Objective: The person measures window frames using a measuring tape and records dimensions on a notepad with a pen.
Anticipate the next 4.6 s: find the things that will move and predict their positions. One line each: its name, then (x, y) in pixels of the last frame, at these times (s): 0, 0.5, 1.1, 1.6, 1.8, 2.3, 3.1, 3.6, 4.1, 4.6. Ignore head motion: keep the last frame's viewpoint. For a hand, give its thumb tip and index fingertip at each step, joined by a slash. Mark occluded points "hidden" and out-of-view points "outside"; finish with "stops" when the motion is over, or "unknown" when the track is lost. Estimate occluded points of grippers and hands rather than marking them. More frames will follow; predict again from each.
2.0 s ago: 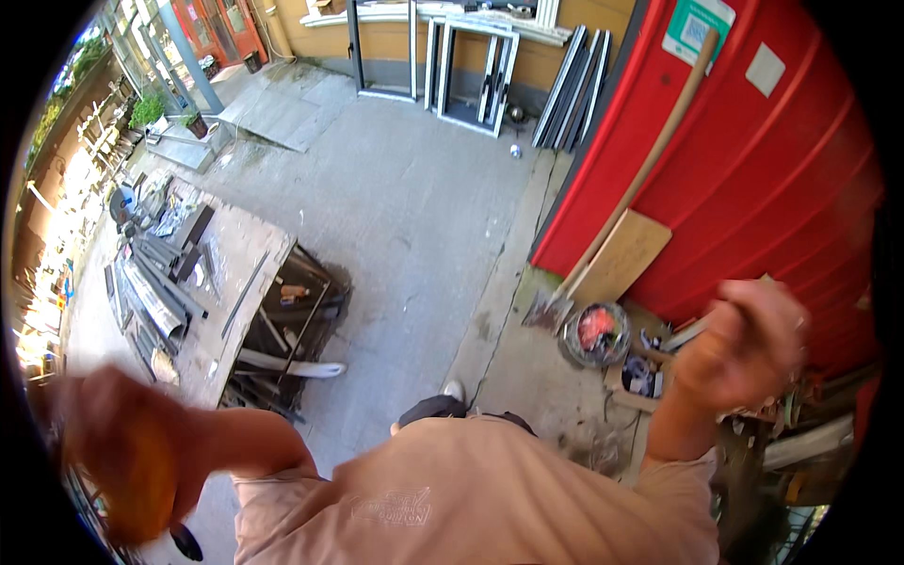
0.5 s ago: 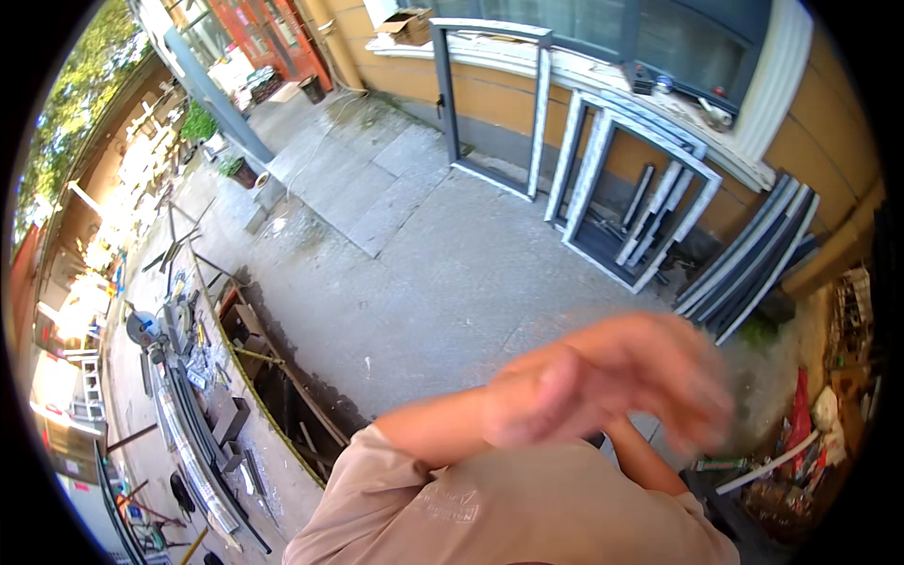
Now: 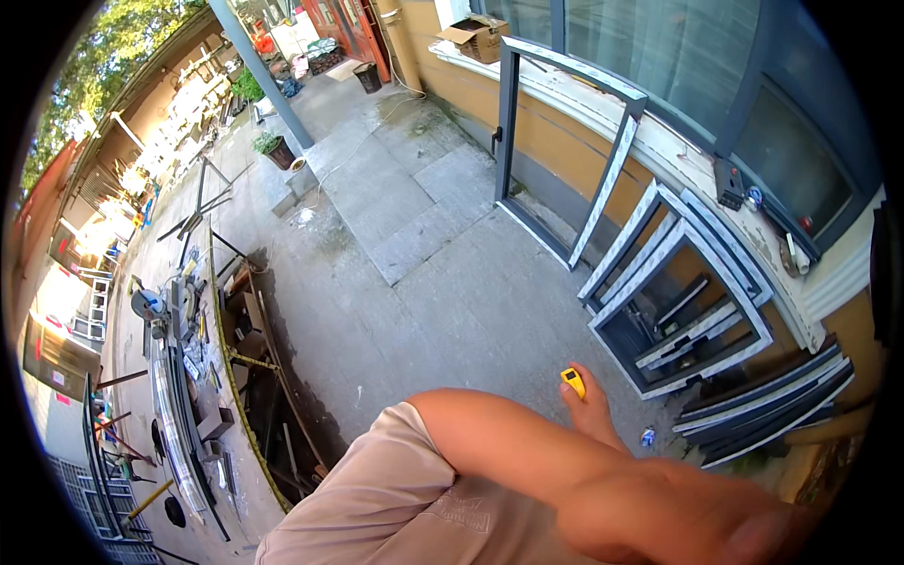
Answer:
yellow tape measure: (572, 381) (555, 278) (571, 181) (581, 131) (572, 113) (553, 103) (621, 147) (621, 161) (630, 164) (621, 139)
left hand: (659, 524)/(751, 540) (613, 85)/(675, 93) (614, 11)/(641, 12) (593, 69)/(607, 74) (559, 110)/(562, 113) (536, 98)/(534, 100) outside unknown
right hand: (564, 389)/(574, 369) (546, 271)/(555, 265) (566, 180)/(570, 179) (578, 135)/(581, 132) (568, 113)/(575, 110) (548, 106)/(555, 101) (616, 144)/(621, 148) (616, 157)/(620, 162) (624, 160)/(629, 164) (617, 136)/(622, 140)

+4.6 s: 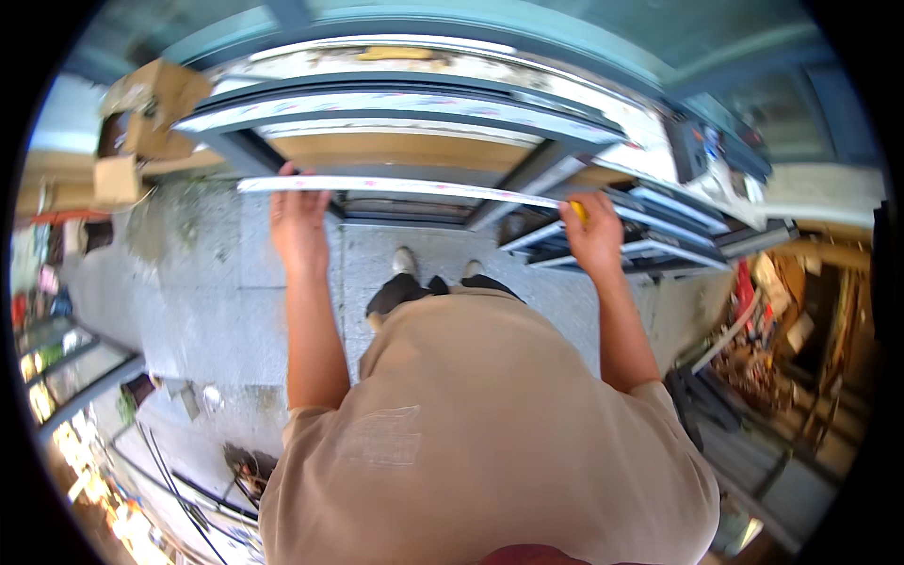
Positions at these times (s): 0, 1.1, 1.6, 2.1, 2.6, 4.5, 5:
yellow tape measure: (576, 212) (596, 193) (610, 175) (585, 163) (573, 157) (593, 164) (577, 157)
left hand: (292, 180)/(296, 166) (232, 137)/(230, 139) (213, 145)/(216, 143) (197, 143)/(202, 140) (192, 141)/(200, 135) unknown
right hand: (568, 208)/(575, 206) (598, 182)/(608, 181) (596, 169)/(613, 168) (584, 159)/(600, 162) stops

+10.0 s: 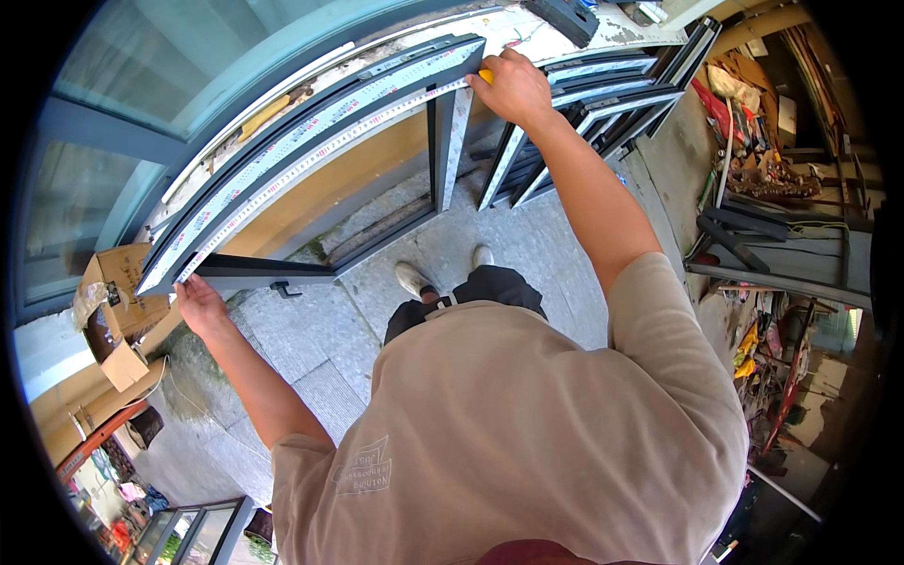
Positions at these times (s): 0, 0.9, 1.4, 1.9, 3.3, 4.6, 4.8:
yellow tape measure: (486, 76) (642, 236) (652, 360) (542, 424) hidden (716, 443) (739, 442)
left hand: (174, 288)/(178, 277) (421, 187)/(430, 186) (649, 262)/(647, 262) (703, 317)/(699, 316) (724, 363)/(722, 362) (748, 391)/(747, 389) (748, 394)/(747, 392)
right hand: (472, 80)/(487, 69) (662, 253)/(666, 251) (653, 354)/(645, 362) (546, 419)/(543, 418) (678, 425)/(669, 425) (721, 437)/(716, 438) (743, 439)/(737, 440)

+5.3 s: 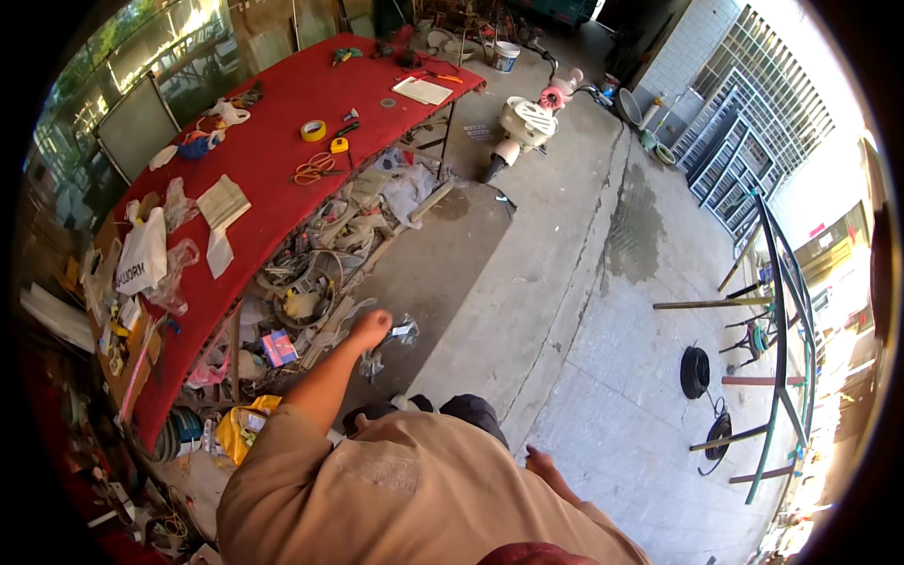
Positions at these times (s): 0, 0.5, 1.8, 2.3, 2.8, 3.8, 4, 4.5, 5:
yellow tape measure: (522, 413) (558, 356) (380, 125) stops
red pen: (421, 79) (421, 79) (421, 79) (422, 84) (440, 78) (439, 83) (439, 85) stops
left hand: (390, 322)/(388, 321) (461, 274)/(460, 278) (384, 123)/(372, 118) stops
right hand: (521, 448)/(520, 461) (547, 335)/(549, 349) (456, 99)/(454, 95) (429, 89)/(427, 86) (434, 92)/(433, 91) (433, 98)/(431, 96) (432, 100)/(431, 97) stops

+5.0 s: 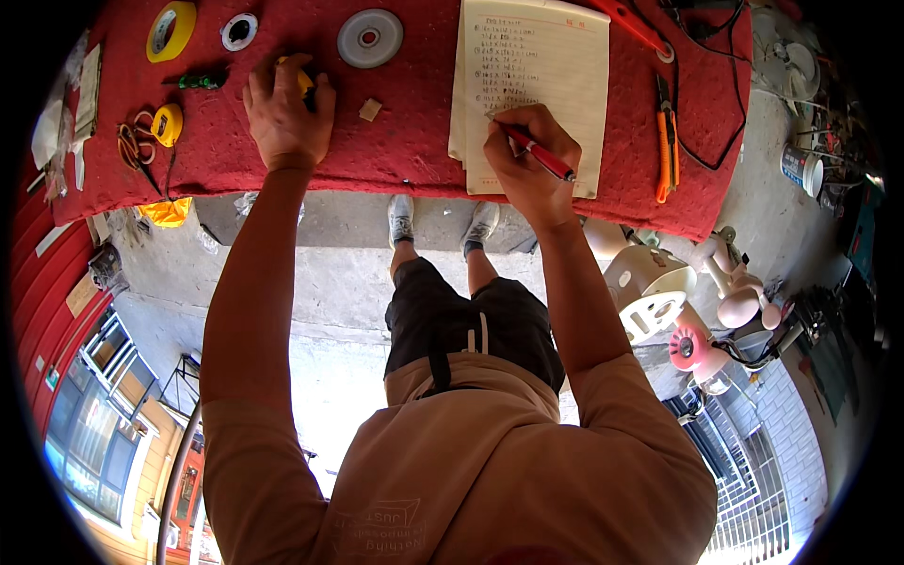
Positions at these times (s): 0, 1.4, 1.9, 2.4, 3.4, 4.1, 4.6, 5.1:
red pen: (533, 148) (544, 154) (561, 151) (546, 151) (559, 154) stops
right hand: (498, 129)/(505, 125) (509, 127)/(518, 125) (519, 128)/(529, 125) (506, 131)/(515, 126) (515, 131)/(525, 126) (514, 128)/(524, 125) (518, 127)/(525, 125) (523, 127)/(529, 126)

